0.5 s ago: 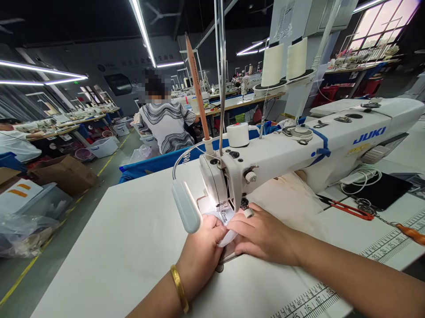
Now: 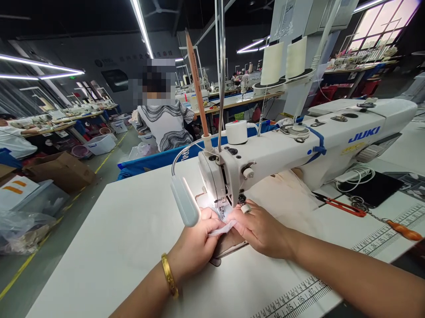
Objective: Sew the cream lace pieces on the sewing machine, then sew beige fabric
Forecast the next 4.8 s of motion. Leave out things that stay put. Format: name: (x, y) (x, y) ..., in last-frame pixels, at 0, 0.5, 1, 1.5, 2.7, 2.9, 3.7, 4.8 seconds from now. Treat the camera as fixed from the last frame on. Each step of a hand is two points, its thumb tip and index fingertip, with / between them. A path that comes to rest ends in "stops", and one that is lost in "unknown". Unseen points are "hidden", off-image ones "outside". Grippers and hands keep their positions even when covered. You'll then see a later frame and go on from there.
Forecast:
left hand: (221, 228)/(223, 243) (217, 244)/(229, 256) (213, 240)/(228, 247) unknown
right hand: (236, 222)/(238, 232) (244, 240)/(246, 245) (243, 235)/(240, 241) (243, 231)/(241, 238) (240, 221)/(228, 220) (241, 228)/(228, 231) (245, 230)/(246, 237) (246, 231)/(242, 238)

